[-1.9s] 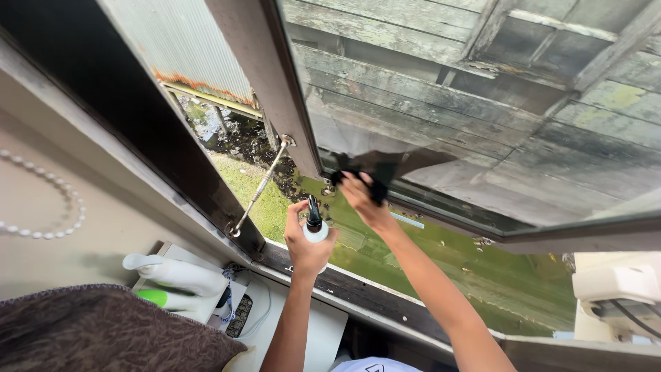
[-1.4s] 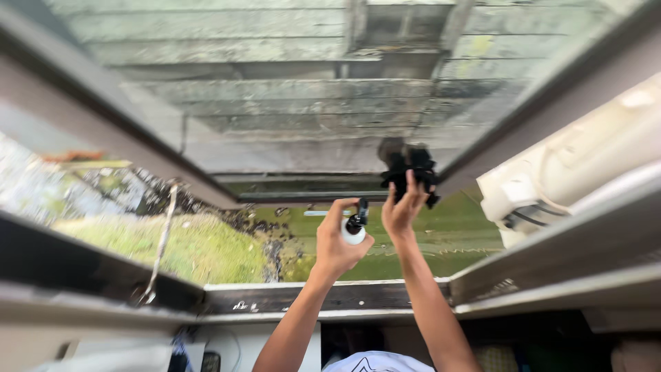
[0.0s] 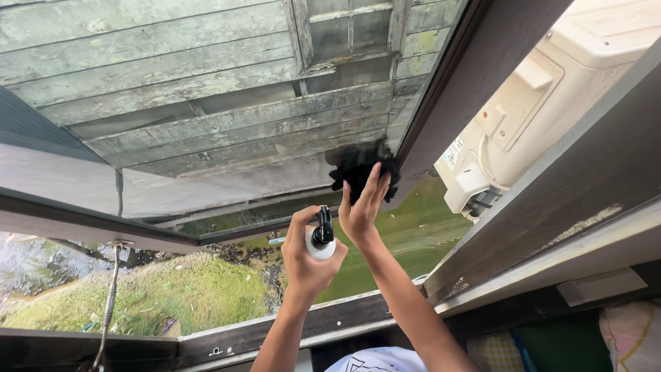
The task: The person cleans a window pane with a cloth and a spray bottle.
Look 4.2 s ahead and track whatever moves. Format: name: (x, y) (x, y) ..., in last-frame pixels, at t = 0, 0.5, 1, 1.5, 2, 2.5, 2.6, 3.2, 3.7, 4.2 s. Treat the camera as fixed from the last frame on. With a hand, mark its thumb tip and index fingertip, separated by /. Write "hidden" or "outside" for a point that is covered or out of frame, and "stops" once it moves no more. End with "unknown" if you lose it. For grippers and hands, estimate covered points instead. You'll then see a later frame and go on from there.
white spray bottle with black nozzle: (321, 241) (307, 248) (292, 254) (278, 261) (255, 272) (237, 279) (228, 282) (221, 268) (189, 296) (167, 308)
black cloth: (367, 179) (345, 181) (335, 188) (304, 183) (306, 179) (297, 179) (262, 199) (266, 179) (267, 179) (254, 188)
left hand: (337, 238)/(319, 209) (324, 245)/(303, 218) (311, 248)/(287, 224) (299, 253)/(269, 232) (277, 262)/(245, 243) (260, 268)/(227, 253) (250, 270)/(216, 253) (241, 259)/(207, 240) (212, 282)/(174, 268) (192, 295)/(154, 281)
right hand: (345, 181)/(376, 165) (327, 190)/(345, 169) (319, 207)/(319, 186) (283, 204)/(278, 184) (281, 196)/(278, 175) (268, 191)/(271, 169) (251, 218)/(242, 205) (242, 198)/(234, 173) (239, 190)/(245, 167) (229, 203)/(229, 184)

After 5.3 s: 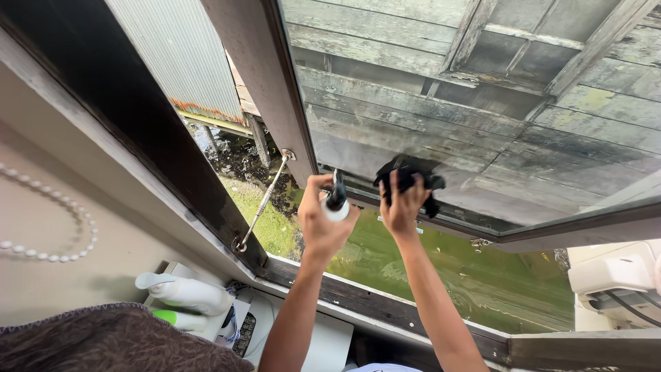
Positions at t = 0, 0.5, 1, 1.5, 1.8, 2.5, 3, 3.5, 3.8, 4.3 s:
white spray bottle with black nozzle: (335, 204) (317, 224) (309, 237) (324, 245) (335, 249) (336, 266) (432, 279) (402, 272) (366, 271) (434, 272)
black cloth: (408, 182) (365, 173) (342, 180) (371, 164) (444, 197) (369, 160) (548, 248) (403, 190) (353, 179) (511, 240)
left hand: (350, 204)/(333, 181) (334, 221)/(312, 197) (326, 232)/(301, 209) (340, 241)/(316, 217) (352, 248)/(335, 222) (356, 266)/(335, 239) (448, 282)/(440, 252) (418, 274)/(406, 243) (383, 271)/(366, 244) (448, 278)/(442, 248)
right hand: (380, 185)/(393, 170) (349, 181)/(343, 169) (335, 191)/(325, 176) (358, 178)/(352, 156) (420, 198)/(454, 201) (353, 170)/(353, 152) (524, 238)/(570, 256) (382, 200)/(387, 186) (344, 188)/(336, 176) (488, 235)/(518, 237)

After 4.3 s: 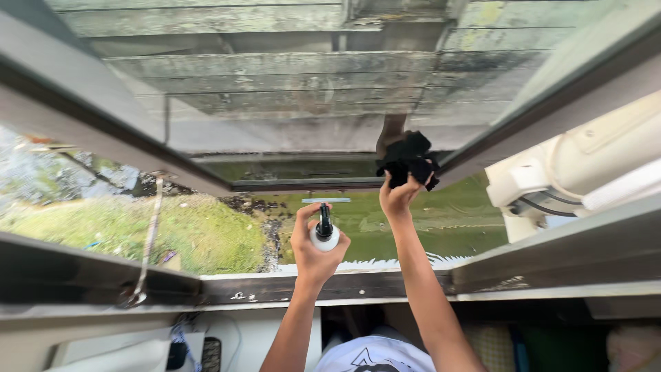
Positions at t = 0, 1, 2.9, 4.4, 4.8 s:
white spray bottle with black nozzle: (324, 234) (262, 242) (427, 192) (368, 214) (387, 192)
black cloth: (408, 167) (264, 179) (440, 146) (403, 165) (412, 164)
left hand: (341, 233)/(323, 208) (280, 238)/(255, 219) (443, 193)/(438, 153) (384, 213)/(380, 176) (402, 196)/(398, 158)
right hand: (389, 170)/(411, 163) (259, 187)/(244, 184) (417, 146)/(447, 133) (381, 170)/(409, 159) (378, 167)/(411, 154)

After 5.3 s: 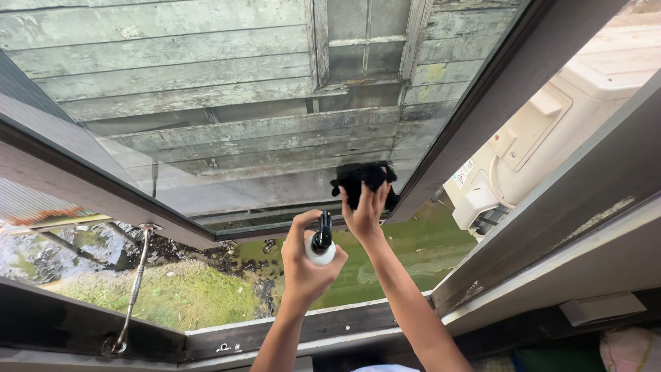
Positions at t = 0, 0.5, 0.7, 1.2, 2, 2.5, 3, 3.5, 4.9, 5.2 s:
white spray bottle with black nozzle: (321, 246) (311, 245) (311, 249) (311, 231) (285, 252) (273, 264) (271, 276) (268, 263) (239, 265) (233, 263)
black cloth: (365, 187) (352, 182) (362, 181) (357, 194) (342, 192) (356, 185) (340, 194) (334, 199) (325, 178) (269, 175)
left hand: (338, 245)/(320, 215) (330, 240)/(310, 213) (327, 243)/(309, 216) (329, 228)/(308, 199) (304, 245)/(275, 224) (290, 254)/(263, 234) (287, 264)/(262, 245) (285, 255)/(262, 232) (258, 255)/(228, 237) (252, 252)/(219, 235)
right hand: (342, 184)/(365, 169) (331, 182)/(347, 167) (336, 182)/(349, 168) (339, 203)/(347, 189) (324, 194)/(335, 179) (333, 186)/(348, 171) (316, 197)/(321, 186) (314, 208)/(319, 198) (306, 182)/(313, 171) (259, 192)/(249, 181)

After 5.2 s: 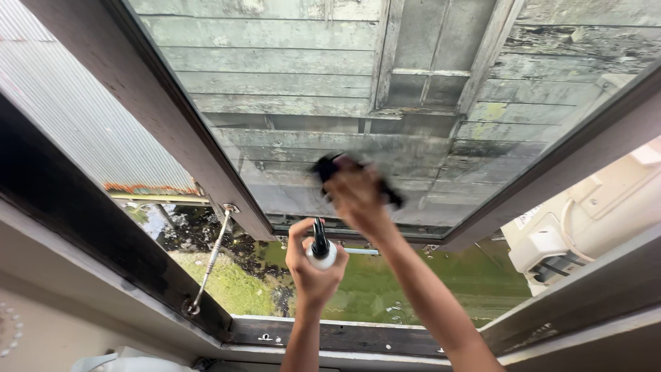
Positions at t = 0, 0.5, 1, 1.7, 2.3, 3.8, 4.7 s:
white spray bottle with black nozzle: (321, 250) (318, 229) (276, 247) (244, 262) (240, 237) (289, 271) (282, 279)
black cloth: (353, 179) (385, 196) (317, 184) (331, 164) (323, 197) (310, 200) (340, 226)
left hand: (337, 244)/(316, 222) (332, 227)/(313, 204) (299, 239)/(271, 220) (264, 250)/(236, 234) (256, 230)/(229, 213) (310, 264)/(281, 244) (300, 270)/(274, 254)
right hand: (340, 193)/(336, 181) (361, 198)/(381, 183) (304, 186)/(300, 183) (303, 176)/(299, 159) (304, 203)/(304, 190) (306, 208)/(295, 200) (336, 233)/(328, 230)

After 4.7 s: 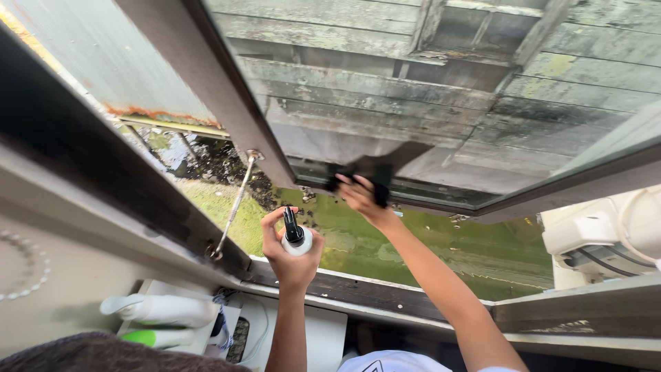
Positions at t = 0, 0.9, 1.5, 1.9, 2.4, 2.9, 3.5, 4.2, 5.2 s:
white spray bottle with black nozzle: (296, 238) (380, 226) (383, 235) (397, 235) (421, 237) (407, 273) (417, 306) (428, 293) (553, 201)
black cloth: (359, 186) (482, 191) (452, 201) (423, 201) (510, 182) (437, 263) (433, 301) (455, 296) (623, 182)
left hand: (315, 230)/(289, 211) (396, 217)/(371, 199) (398, 228)/(374, 207) (412, 233)/(398, 206) (436, 243)/(429, 214) (422, 278)/(416, 250) (437, 314)/(426, 283) (438, 295)/(436, 265) (565, 210)/(594, 153)
right hand: (353, 193)/(345, 189) (457, 199)/(485, 191) (434, 210)/(432, 200) (417, 212)/(419, 201) (484, 180)/(511, 175) (433, 258)/(440, 248) (424, 307)/(430, 289) (453, 288)/(458, 276) (586, 182)/(646, 180)

